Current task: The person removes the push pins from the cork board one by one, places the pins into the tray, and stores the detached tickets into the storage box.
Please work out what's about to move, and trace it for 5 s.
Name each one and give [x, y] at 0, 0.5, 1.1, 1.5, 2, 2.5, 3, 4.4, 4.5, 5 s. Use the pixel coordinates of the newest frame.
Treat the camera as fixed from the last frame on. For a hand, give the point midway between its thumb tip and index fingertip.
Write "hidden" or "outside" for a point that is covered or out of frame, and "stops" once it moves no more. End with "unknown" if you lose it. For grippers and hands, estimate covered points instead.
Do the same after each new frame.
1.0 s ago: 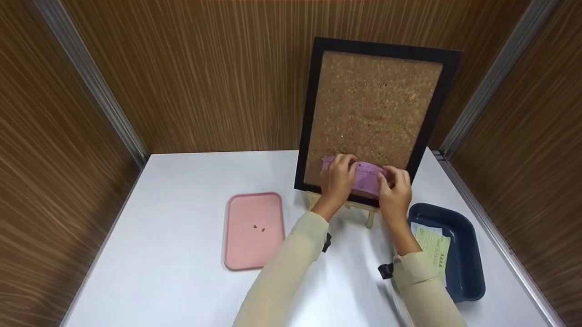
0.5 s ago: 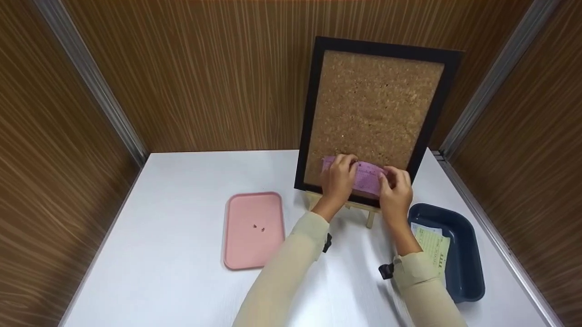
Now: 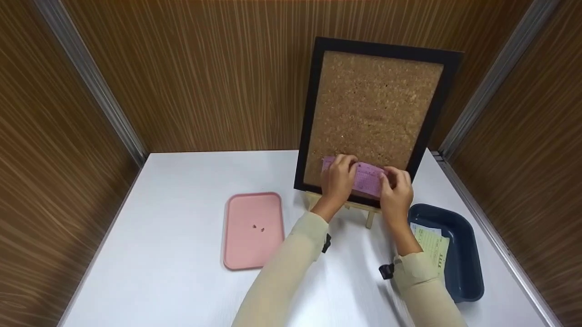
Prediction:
pink paper ticket: [358, 176] [359, 176] [359, 177] [358, 178] [360, 178] [375, 184] [402, 196] [445, 240] [446, 241] [450, 246]
small push pin: hidden hidden hidden hidden [334, 174] [305, 185] [282, 201] hidden hidden hidden
left hand: [362, 160] [362, 159] [361, 163] [358, 167] [340, 172] [309, 182] [287, 198] [266, 220] stops
right hand: [388, 169] [389, 169] [390, 169] [390, 169] [397, 172] [414, 184] [440, 203] [486, 256] stops

